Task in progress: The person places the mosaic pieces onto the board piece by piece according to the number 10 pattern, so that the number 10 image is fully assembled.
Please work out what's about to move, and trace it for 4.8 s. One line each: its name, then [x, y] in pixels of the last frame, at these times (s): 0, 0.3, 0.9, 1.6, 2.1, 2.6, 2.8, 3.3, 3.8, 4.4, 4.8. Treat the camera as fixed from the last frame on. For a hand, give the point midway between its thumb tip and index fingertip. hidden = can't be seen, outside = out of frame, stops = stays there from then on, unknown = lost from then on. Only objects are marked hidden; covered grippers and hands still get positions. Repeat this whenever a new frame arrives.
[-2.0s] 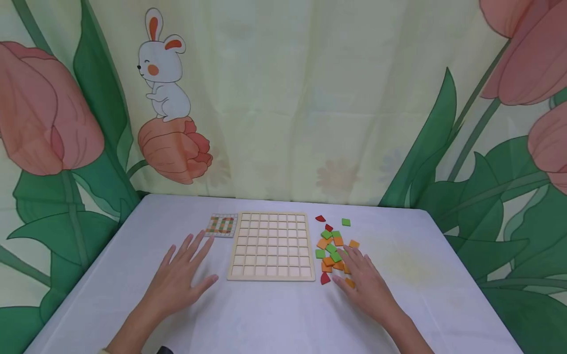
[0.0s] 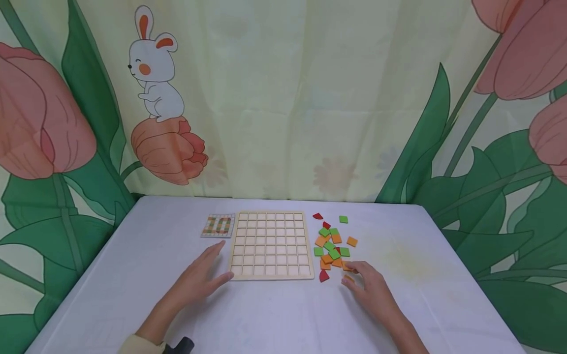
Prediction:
orange square tile: [349, 280] [349, 280] [348, 280] [349, 281] [346, 275] [337, 266] [333, 265] [322, 260] [310, 253] [301, 248] [293, 245]
right hand: [346, 273] [344, 275] [352, 283] [354, 285] [349, 277] [340, 269] [336, 267] [324, 263] [314, 256] [304, 251] [296, 248]

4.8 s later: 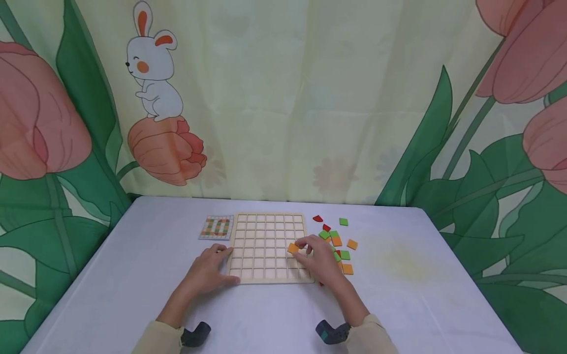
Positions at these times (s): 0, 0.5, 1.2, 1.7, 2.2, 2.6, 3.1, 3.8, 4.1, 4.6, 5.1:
orange square tile: [293, 248] [285, 244] [271, 239] [261, 236] [257, 233] [255, 231] [252, 228] [246, 227] [243, 227] stops
right hand: [296, 250] [287, 246] [274, 242] [264, 238] [260, 234] [258, 232] [255, 229] [251, 227] [248, 228] stops

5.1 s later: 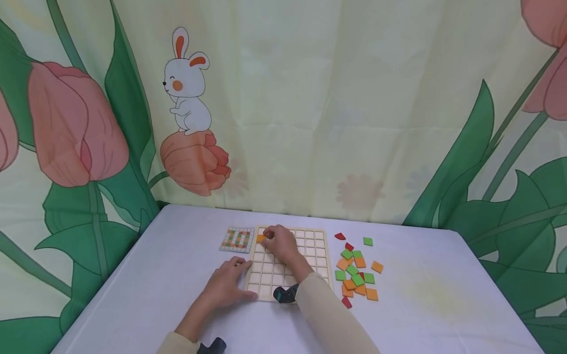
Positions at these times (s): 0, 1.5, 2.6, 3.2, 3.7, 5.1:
right hand: [264, 239] [298, 241] [327, 244] [343, 245] [348, 253] [340, 252]

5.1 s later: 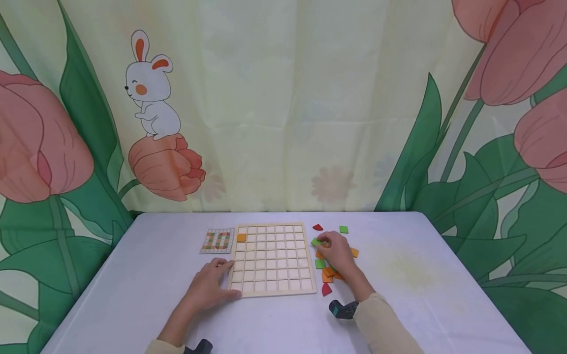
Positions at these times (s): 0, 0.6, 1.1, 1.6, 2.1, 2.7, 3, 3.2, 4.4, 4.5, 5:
green square tile: [316, 243] [305, 244] [297, 244] [289, 244] [282, 244] [276, 243] [273, 243] [272, 243] [258, 244] stops
right hand: [318, 244] [308, 245] [300, 246] [291, 246] [285, 246] [279, 246] [277, 246] [276, 246] [261, 246] stops

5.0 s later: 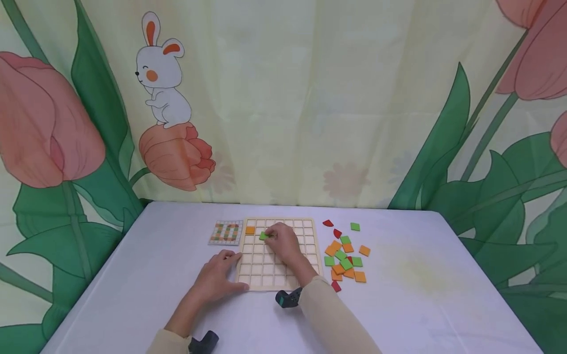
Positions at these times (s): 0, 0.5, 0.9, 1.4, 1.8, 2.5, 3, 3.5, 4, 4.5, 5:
right hand: [268, 238] [264, 235] [263, 233] [264, 233] [263, 233] [270, 233] [284, 238] [304, 243] [323, 249] [334, 252] [331, 251]

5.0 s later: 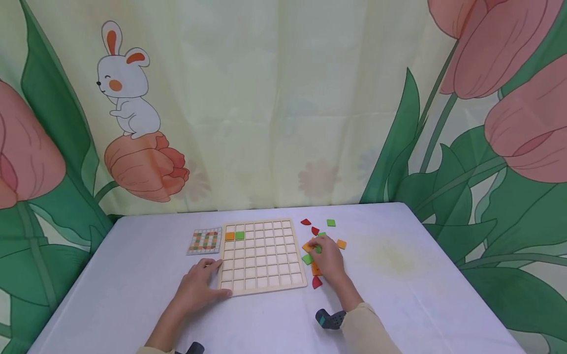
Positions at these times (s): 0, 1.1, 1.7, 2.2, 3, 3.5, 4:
orange square tile: [307, 247] [296, 244] [274, 244] [262, 243] [250, 244] [248, 244] [242, 245]
right hand: [311, 248] [298, 245] [277, 246] [265, 246] [253, 246] [251, 245] [246, 246]

